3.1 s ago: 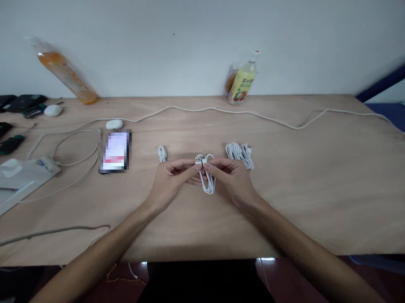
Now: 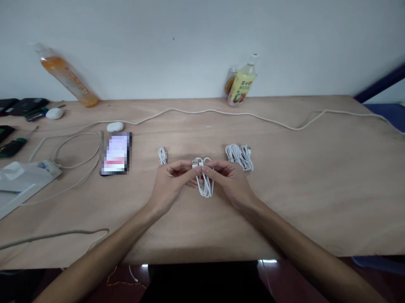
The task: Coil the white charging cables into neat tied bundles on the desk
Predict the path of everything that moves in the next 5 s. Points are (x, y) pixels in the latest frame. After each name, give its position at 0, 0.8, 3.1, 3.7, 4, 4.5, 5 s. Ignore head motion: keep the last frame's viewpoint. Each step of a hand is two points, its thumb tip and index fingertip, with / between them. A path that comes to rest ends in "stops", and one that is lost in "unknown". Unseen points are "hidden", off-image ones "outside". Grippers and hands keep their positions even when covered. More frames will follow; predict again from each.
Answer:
coiled white USB charging cable: (204, 178) (206, 175) (205, 174) (209, 171) stops

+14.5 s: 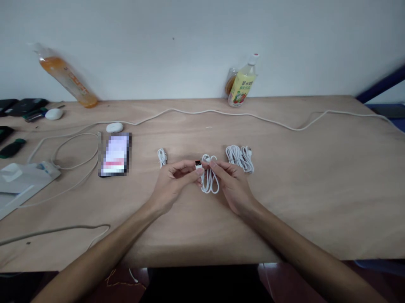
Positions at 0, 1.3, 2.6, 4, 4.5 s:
left hand: (208, 171)/(206, 169) (208, 172)/(195, 177) (205, 167)/(202, 167) (206, 167)/(199, 164) (206, 168)/(199, 163)

